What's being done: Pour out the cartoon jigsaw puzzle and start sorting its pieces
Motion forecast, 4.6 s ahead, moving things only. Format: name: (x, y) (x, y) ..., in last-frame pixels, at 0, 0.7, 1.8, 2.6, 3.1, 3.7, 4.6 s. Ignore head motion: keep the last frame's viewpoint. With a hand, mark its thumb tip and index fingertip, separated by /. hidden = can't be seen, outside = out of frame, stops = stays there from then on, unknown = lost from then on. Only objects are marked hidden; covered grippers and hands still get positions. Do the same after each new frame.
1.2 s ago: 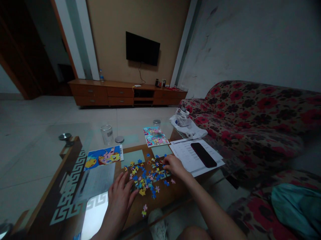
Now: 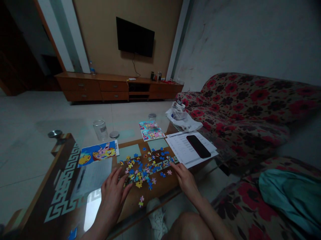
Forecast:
left hand: (127, 182)/(128, 176) (123, 181)/(125, 175) (118, 182)/(120, 176) (117, 183)/(118, 177) stops
right hand: (178, 172)/(169, 164) (175, 182)/(163, 175) (173, 178)/(165, 171) (160, 173)/(148, 162) (158, 172)/(146, 161) (154, 175)/(142, 165) (154, 168)/(150, 166)

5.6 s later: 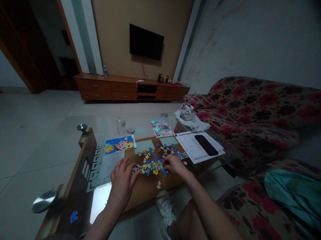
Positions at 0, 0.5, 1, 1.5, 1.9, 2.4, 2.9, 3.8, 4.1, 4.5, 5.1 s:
yellow puzzle piece: (155, 171) (155, 171) (155, 171) (155, 171) (155, 171) (155, 172) (131, 191) (124, 197) (125, 199) stops
blue and teal puzzle piece: hidden hidden hidden hidden hidden hidden (144, 180) (135, 191) stops
left hand: (135, 170)/(136, 165) (132, 171)/(133, 165) (128, 173)/(128, 167) (156, 231)/(154, 213) (150, 226)/(152, 211) (163, 190)/(160, 177) (136, 212)/(134, 193) (127, 217)/(127, 196) (136, 232)/(135, 205) (136, 234)/(135, 204) (139, 229)/(146, 222)
right hand: (167, 167)/(163, 166) (165, 170)/(164, 167) (168, 164)/(165, 164) (167, 165)/(165, 164) (167, 165)/(165, 164) (168, 162)/(164, 162) (146, 181)/(143, 180) (140, 191)/(136, 189) (153, 191)/(148, 187) (161, 176)/(157, 177) (164, 184)/(160, 183)

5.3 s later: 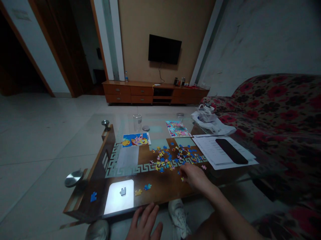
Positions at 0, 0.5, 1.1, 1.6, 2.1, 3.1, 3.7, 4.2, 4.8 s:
blue puzzle piece: hidden hidden hidden hidden hidden (166, 159) (157, 186) stops
left hand: (154, 229)/(161, 224) (178, 231)/(172, 201) (178, 194)/(171, 176) (172, 183)/(167, 168) (174, 185)/(169, 172) (176, 219)/(170, 195) (163, 222)/(158, 200) (168, 226)/(162, 201) (167, 228)/(162, 201)
right hand: (187, 178)/(182, 177) (177, 169)/(167, 161) (179, 164)/(169, 154) (172, 165)/(162, 156) (167, 159)/(165, 160) (168, 162)/(165, 163) (160, 183)/(158, 184) (179, 156)/(175, 157) (175, 155)/(172, 155)

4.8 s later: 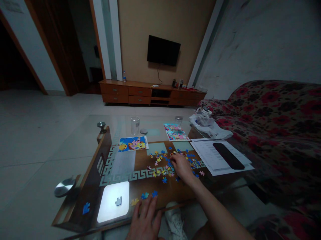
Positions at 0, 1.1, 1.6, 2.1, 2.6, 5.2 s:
blue puzzle piece: (170, 160) (166, 155) (99, 179) stops
yellow and blue puzzle piece: hidden hidden hidden hidden (163, 153) (120, 164)
left hand: outside/(159, 210) (164, 221)/(160, 214) unknown
right hand: (173, 161)/(170, 161) (167, 158)/(166, 156) (103, 180)/(99, 179) (156, 155)/(153, 155) (165, 154)/(162, 154) (167, 155)/(163, 154)

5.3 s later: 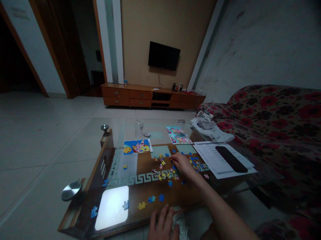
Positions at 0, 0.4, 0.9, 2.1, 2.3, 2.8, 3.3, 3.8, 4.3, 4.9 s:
right hand: (174, 160)/(169, 158) (174, 168)/(163, 157) (173, 169)/(161, 159) (181, 173)/(167, 166) (182, 171)/(169, 163) (195, 172)/(182, 160) (203, 204)/(192, 198) (203, 189)/(192, 185) (195, 190)/(186, 184) (185, 166)/(176, 163)

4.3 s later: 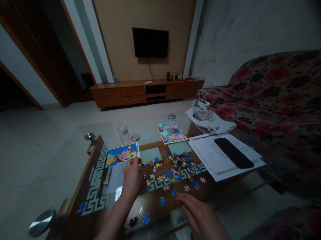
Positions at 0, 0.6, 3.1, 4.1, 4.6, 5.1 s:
left hand: (136, 171)/(141, 161) (144, 171)/(151, 162) unknown
right hand: (183, 207)/(173, 199) (171, 176)/(160, 172) (125, 183)/(121, 175) (179, 159)/(169, 148) (183, 159)/(173, 149) (185, 160)/(175, 151)

